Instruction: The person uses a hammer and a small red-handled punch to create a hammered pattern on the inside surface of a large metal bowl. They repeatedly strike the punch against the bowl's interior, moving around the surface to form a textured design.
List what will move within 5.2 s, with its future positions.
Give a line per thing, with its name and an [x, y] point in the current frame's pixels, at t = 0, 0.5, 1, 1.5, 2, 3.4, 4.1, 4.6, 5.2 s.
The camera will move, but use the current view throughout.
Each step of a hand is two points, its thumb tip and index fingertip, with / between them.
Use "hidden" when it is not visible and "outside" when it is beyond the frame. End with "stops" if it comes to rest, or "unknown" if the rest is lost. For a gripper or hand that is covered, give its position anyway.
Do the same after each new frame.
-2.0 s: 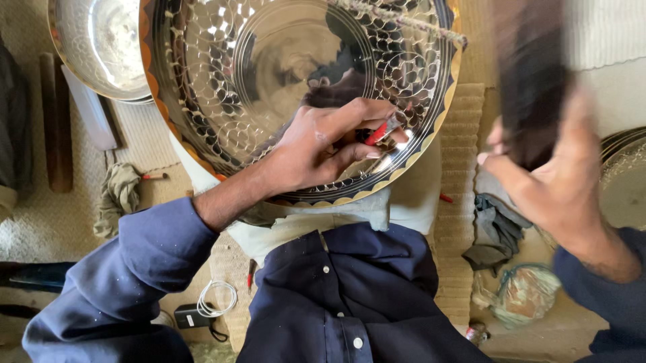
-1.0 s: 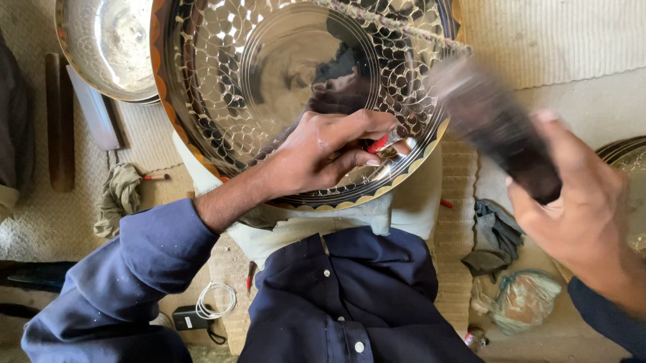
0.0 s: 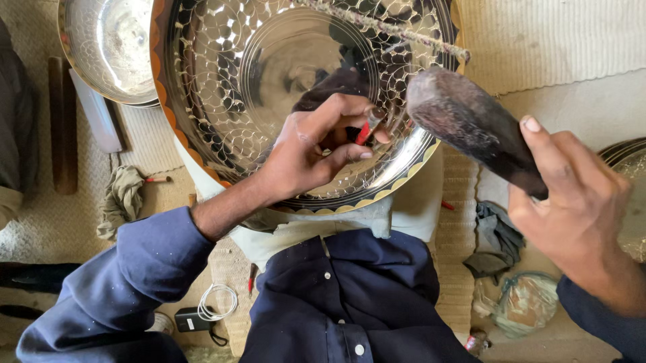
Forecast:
dark wooden paddle mallet: [476, 129] [535, 79] [590, 85] [430, 98] [447, 95] [462, 113] [452, 135] [505, 105] [552, 79]
left hand: [369, 151]/[372, 108] [369, 153]/[373, 109] [370, 152]/[375, 108] [373, 152]/[379, 107] [370, 156]/[375, 108] [373, 156]/[383, 113] [372, 159]/[384, 125] [368, 155]/[384, 117] [373, 155]/[389, 114]
right hand: [525, 164]/[532, 123] [531, 132]/[563, 117] [497, 133]/[527, 95] [487, 134]/[480, 77] [484, 149]/[505, 79] [514, 153]/[516, 94] [524, 166]/[502, 117] [505, 155]/[518, 154] [484, 155]/[523, 94]

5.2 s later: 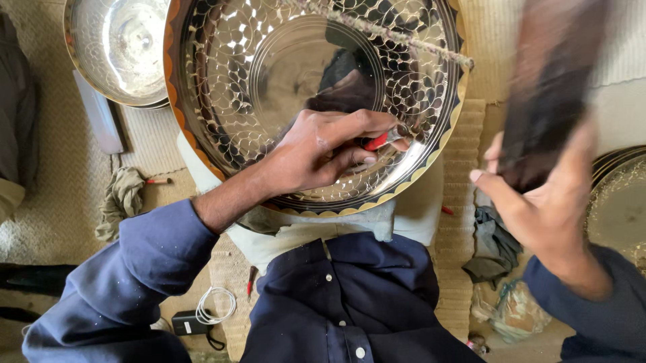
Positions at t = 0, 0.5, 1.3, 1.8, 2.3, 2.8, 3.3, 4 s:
dark wooden paddle mallet: [550, 91] [548, 179] [583, 176] [450, 122] [451, 112] [479, 101] [557, 95] [532, 100]
small red-handled metal punch: [381, 140] [336, 92] [378, 125] [380, 128] [384, 127] [386, 128] [387, 128] [386, 134]
left hand: [377, 160]/[393, 120] [343, 111]/[341, 69] [375, 148]/[393, 97] [379, 149]/[396, 108] [378, 148]/[401, 103] [378, 142]/[403, 99] [376, 143]/[397, 104] [377, 150]/[399, 110]
right hand: [484, 162]/[523, 103] [450, 185]/[535, 160] [507, 188]/[616, 159] [505, 160]/[506, 135] [488, 147]/[506, 107] [497, 160]/[528, 106] [494, 161]/[510, 127] [505, 165]/[564, 98]

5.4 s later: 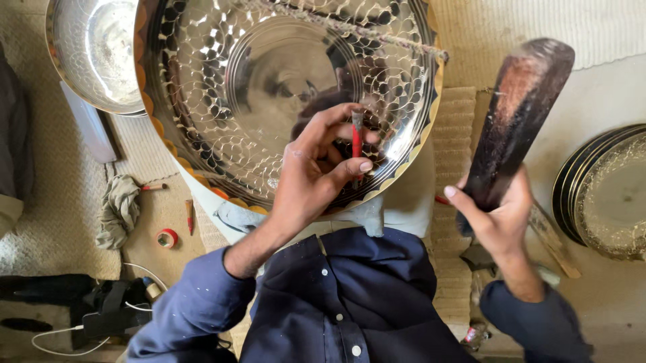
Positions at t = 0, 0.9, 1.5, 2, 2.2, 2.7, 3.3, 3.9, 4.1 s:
dark wooden paddle mallet: [513, 126] [433, 123] [478, 70] [481, 73] [493, 67] [494, 66] [435, 120] [514, 68] [475, 83]
left hand: [367, 165]/[356, 109] [365, 166]/[353, 115] [367, 167]/[359, 116] [366, 167]/[356, 118] [366, 168]/[358, 119] [365, 168]/[361, 119] [365, 171]/[358, 121] [367, 168]/[361, 122] [370, 166]/[367, 119]
right hand: [451, 188]/[481, 164] [480, 164]/[478, 97] [505, 134]/[496, 50] [503, 137]/[492, 63] [495, 140]/[505, 31] [500, 145]/[517, 42] [499, 163]/[466, 97] [497, 150]/[529, 42] [493, 154]/[502, 61]

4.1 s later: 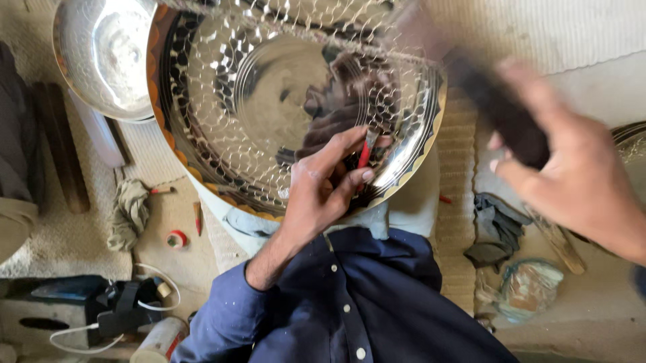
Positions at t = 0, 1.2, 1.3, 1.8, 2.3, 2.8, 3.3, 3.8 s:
dark wooden paddle mallet: [474, 86] [444, 125] [509, 79] [470, 125] [522, 98] [611, 142] [461, 118] [469, 109]
small red-handled metal punch: [366, 152] [367, 158] [369, 156] [353, 157] [365, 164] [362, 158] stops
left hand: [370, 173]/[365, 126] [372, 174]/[369, 129] [370, 177]/[368, 134] [357, 177]/[351, 133] [365, 186]/[369, 139] [364, 179]/[359, 135] [366, 178]/[362, 134] [368, 180]/[366, 133]
right hand: [495, 157]/[502, 64] [499, 180]/[485, 105] [497, 167]/[525, 69] [488, 173]/[505, 104] [516, 163]/[558, 106] [542, 160]/[564, 156] [485, 181]/[494, 101] [485, 178]/[505, 97]

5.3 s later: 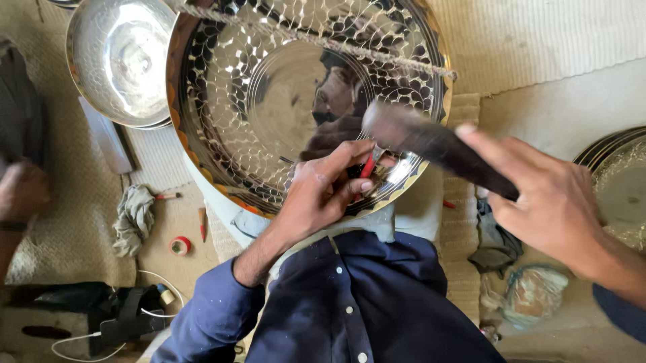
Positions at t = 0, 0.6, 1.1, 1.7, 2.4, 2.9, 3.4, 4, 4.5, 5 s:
dark wooden paddle mallet: [441, 147] [457, 127] [450, 123] [493, 178] [581, 191] [474, 120] [592, 171] [492, 116] [443, 140] [453, 139]
small red-handled metal punch: [369, 165] [364, 154] [365, 157] [370, 151] [382, 159] [380, 155] [391, 162] [390, 161] [389, 162] [390, 167]
left hand: [370, 181]/[373, 138] [367, 171]/[366, 133] [364, 174]/[361, 136] [375, 172]/[371, 128] [380, 182]/[385, 136] [385, 175]/[384, 127] [388, 185]/[396, 136] [387, 183]/[395, 135] [384, 184]/[393, 142] [390, 186]/[398, 140]
right hand: [490, 191]/[468, 129] [479, 184]/[495, 113] [511, 169]/[487, 115] [421, 199]/[462, 172] [522, 181]/[571, 158] [486, 189]/[510, 119] [541, 168]/[558, 170] [490, 169]/[489, 118] [491, 171]/[497, 114] [498, 173]/[510, 128]

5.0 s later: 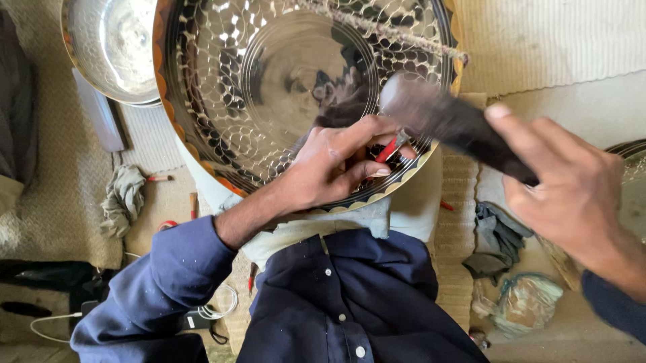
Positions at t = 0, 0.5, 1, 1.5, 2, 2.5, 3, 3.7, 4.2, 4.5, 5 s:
dark wooden paddle mallet: [459, 126] [462, 127] [458, 126] [453, 123] [459, 116] [474, 113] [505, 101] [472, 141] [509, 143] [590, 134] [506, 92]
small red-handled metal punch: [390, 149] [390, 149] [387, 148] [388, 147] [390, 147] [390, 149] [388, 148] [381, 144] [388, 137] stops
left hand: [388, 171]/[400, 119] [391, 170]/[405, 118] [390, 169]/[401, 118] [386, 169]/[398, 116] [392, 169]/[400, 116] [389, 167]/[401, 117] [387, 169]/[396, 123] [387, 155]/[397, 126] [384, 165]/[394, 108] [381, 158]/[393, 113] [382, 162]/[395, 117]
right hand: [505, 166]/[522, 115] [511, 169]/[533, 106] [500, 168]/[506, 108] [502, 159]/[520, 115] [505, 163]/[530, 102] [515, 164]/[525, 84] [533, 175]/[517, 104] [520, 168]/[521, 116] [435, 187]/[481, 159] [498, 186]/[595, 146] [506, 162]/[528, 98]

